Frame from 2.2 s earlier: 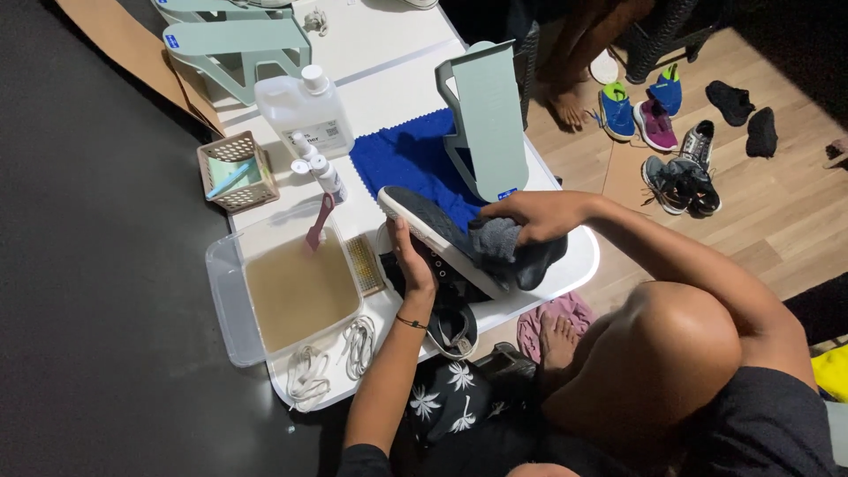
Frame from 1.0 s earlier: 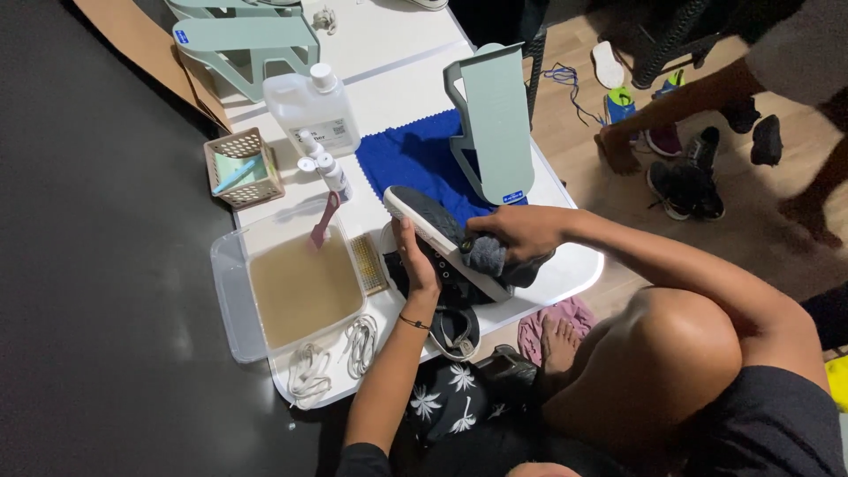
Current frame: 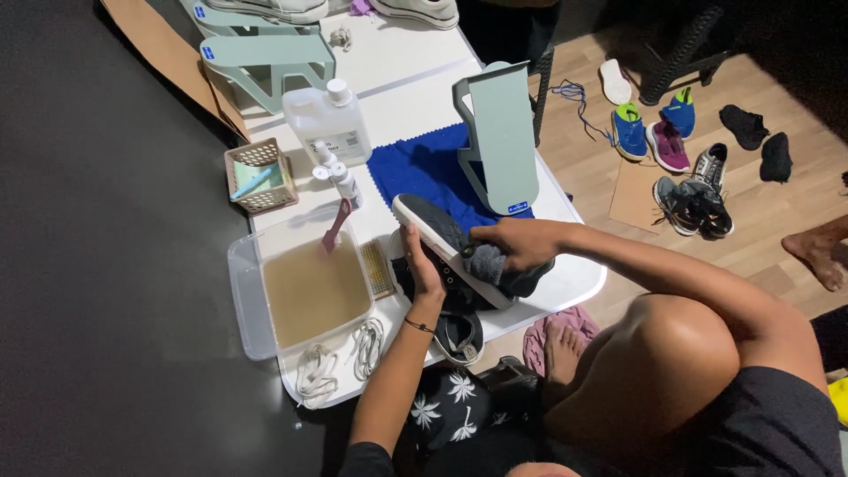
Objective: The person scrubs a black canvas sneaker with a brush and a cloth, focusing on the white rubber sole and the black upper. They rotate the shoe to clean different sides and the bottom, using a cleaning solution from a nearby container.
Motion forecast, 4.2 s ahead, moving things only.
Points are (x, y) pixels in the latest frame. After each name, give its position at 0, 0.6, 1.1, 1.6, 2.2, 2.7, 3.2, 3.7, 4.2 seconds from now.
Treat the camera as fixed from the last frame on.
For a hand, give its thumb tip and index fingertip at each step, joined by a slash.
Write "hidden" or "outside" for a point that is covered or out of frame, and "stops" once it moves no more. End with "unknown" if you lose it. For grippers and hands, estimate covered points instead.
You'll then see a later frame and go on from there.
gray cloth with yellow-green patch: (497, 266) (492, 268) (461, 229) (468, 253) (498, 281) (500, 284) (502, 285) (496, 240) (479, 267)
left hand: (411, 216)/(402, 206) (409, 210)/(401, 203) (428, 227)/(412, 208) (421, 220)/(421, 210) stops
right hand: (501, 268)/(469, 244) (486, 274)/(459, 230) (457, 235)/(449, 203) (480, 257)/(445, 244) (505, 277)/(475, 267) (513, 288)/(477, 273) (513, 287)/(481, 274) (496, 253)/(480, 227) (503, 276)/(465, 255)

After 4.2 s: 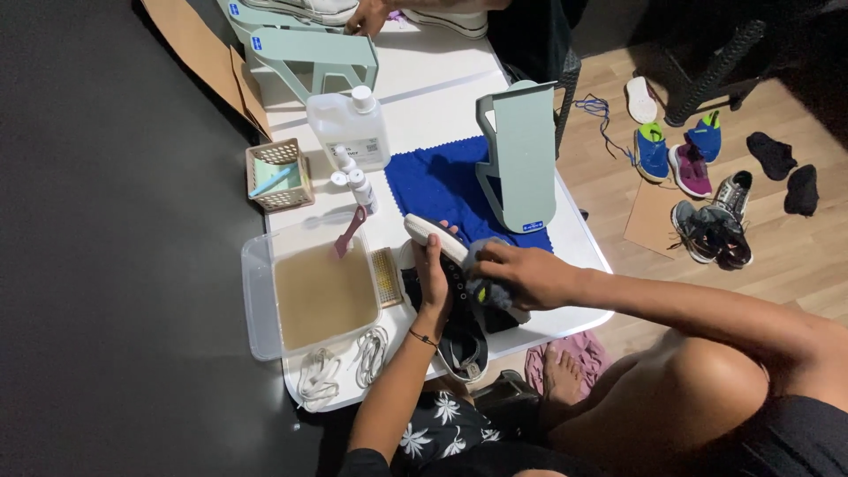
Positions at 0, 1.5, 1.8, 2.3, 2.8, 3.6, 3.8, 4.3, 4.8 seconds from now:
gray cloth with yellow-green patch: (488, 284) (449, 267) (474, 282) (500, 305) (457, 217) (464, 265) (466, 263) (496, 300) (508, 308)
left hand: (430, 233)/(427, 221) (415, 229)/(451, 224) (419, 225)/(451, 212) (421, 242)/(427, 222) (415, 235)/(445, 225) (415, 218)/(461, 222) (413, 220)/(456, 220) (418, 224)/(439, 220) (418, 225)/(437, 221)
right hand: (511, 293)/(474, 271) (475, 276)/(430, 257) (492, 296)/(448, 266) (511, 297)/(482, 283) (467, 226)/(445, 186) (487, 277)/(452, 262) (488, 278)/(455, 265) (515, 307)/(491, 303) (520, 313)/(514, 312)

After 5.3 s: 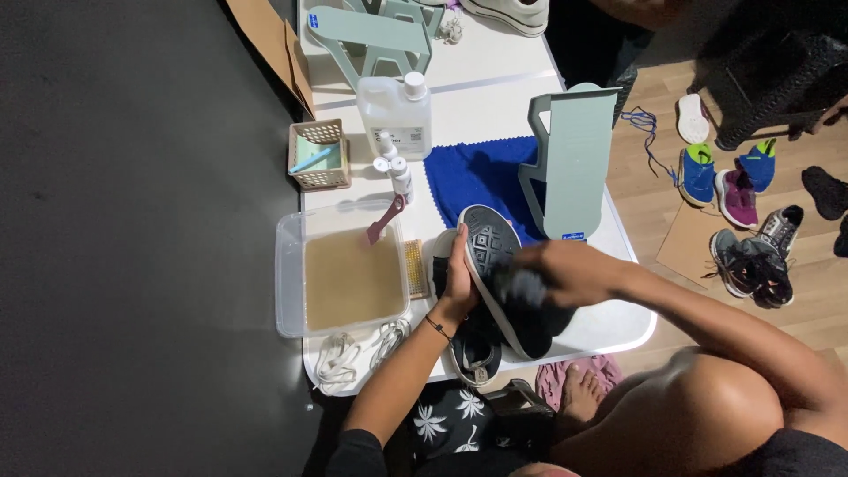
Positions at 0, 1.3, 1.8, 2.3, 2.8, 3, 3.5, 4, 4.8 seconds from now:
gray cloth with yellow-green patch: (527, 291) (503, 254) (530, 259) (496, 287) (506, 251) (506, 282) (506, 267) (519, 330) (535, 259)
left hand: (459, 219)/(483, 216) (466, 221)/(493, 219) (476, 241)/(481, 225) (464, 222)/(502, 230) (461, 222)/(490, 226) (464, 220)/(498, 220) (468, 222)/(502, 224) (469, 212)/(503, 215) (461, 225)/(485, 224)
right hand: (537, 292)/(524, 279) (532, 293)/(502, 270) (542, 268)/(535, 258) (515, 295)/(483, 250) (526, 267)/(505, 220) (520, 288)/(503, 256) (538, 277)/(501, 236) (534, 323)/(494, 301) (553, 276)/(536, 242)

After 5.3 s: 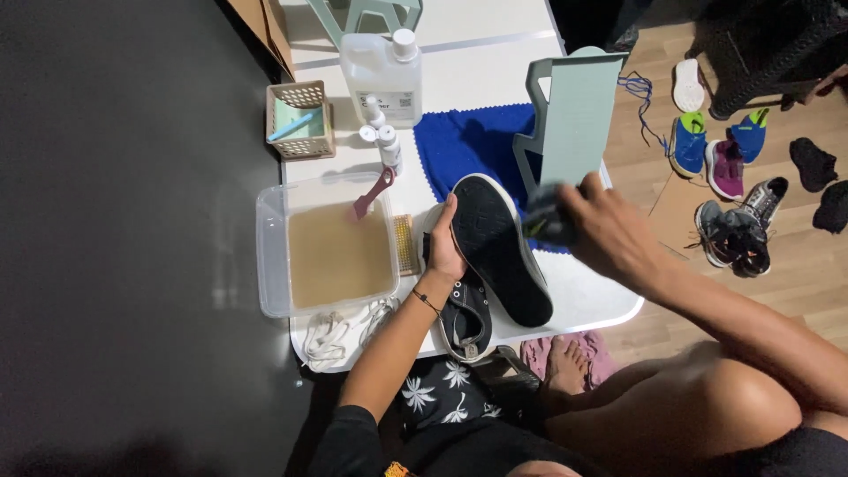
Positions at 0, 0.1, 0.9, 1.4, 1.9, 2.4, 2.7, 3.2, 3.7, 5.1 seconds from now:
black canvas sneaker with white sole: (501, 250) (501, 253) (497, 256) (500, 263) (501, 259) (496, 267) (498, 270) (502, 263) (493, 256) (493, 260)
gray cloth with yellow-green patch: (549, 219) (549, 203) (547, 300) (534, 250) (564, 315) (540, 300) (536, 297) (545, 271) (529, 224) (526, 231)
left hand: (444, 195)/(470, 191) (446, 194)/(472, 191) (446, 197)/(461, 184) (453, 196)/(468, 182) (453, 197)/(467, 180) (469, 213)/(471, 181) (475, 217)/(483, 188) (491, 209)/(487, 181) (470, 195)/(471, 180) (473, 196)/(483, 192)
right hand: (579, 238)/(558, 197) (583, 226)/(562, 173) (581, 297)/(545, 281) (549, 267)/(527, 227) (589, 310)/(563, 301) (560, 299)/(515, 257) (554, 295)/(511, 247) (545, 275)/(523, 225) (542, 237)/(530, 192) (543, 250)/(521, 207)

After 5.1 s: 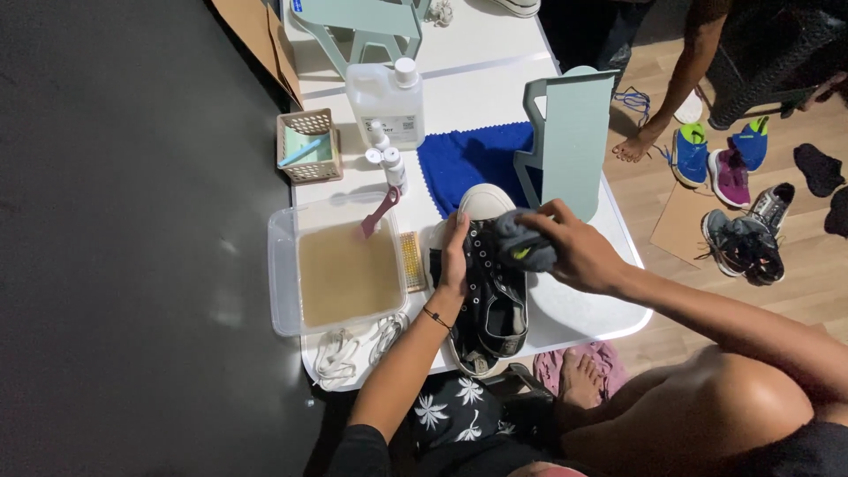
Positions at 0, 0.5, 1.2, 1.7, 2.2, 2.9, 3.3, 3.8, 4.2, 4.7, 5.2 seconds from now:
gray cloth with yellow-green patch: (523, 242) (532, 301) (543, 230) (538, 234) (536, 235) (538, 235) (539, 235) (546, 225) (531, 250) (539, 291) (533, 285)
right hand: (541, 260)/(517, 219) (537, 310)/(516, 286) (543, 250)/(537, 208) (535, 248)/(531, 209) (536, 251)/(530, 211) (537, 253)/(533, 212) (539, 254)/(534, 214) (547, 244)/(543, 198) (540, 266)/(522, 232) (548, 295)/(521, 271) (547, 289)/(520, 267)

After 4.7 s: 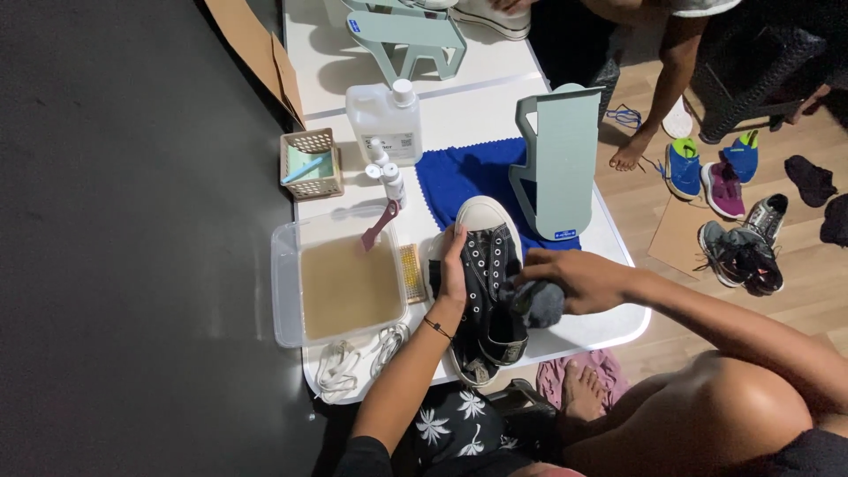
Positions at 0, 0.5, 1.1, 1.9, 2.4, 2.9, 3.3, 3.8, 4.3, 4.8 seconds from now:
gray cloth with yellow-green patch: (535, 301) (529, 296) (536, 245) (537, 238) (529, 302) (530, 255) (511, 292) (524, 262) (522, 301) (536, 243)
right hand: (544, 305)/(517, 282) (543, 299)/(515, 278) (538, 259)/(529, 225) (534, 258)/(529, 223) (540, 307)/(516, 286) (549, 267)/(524, 231) (531, 294)/(498, 272) (530, 268)/(519, 240) (531, 304)/(510, 286) (537, 260)/(529, 222)

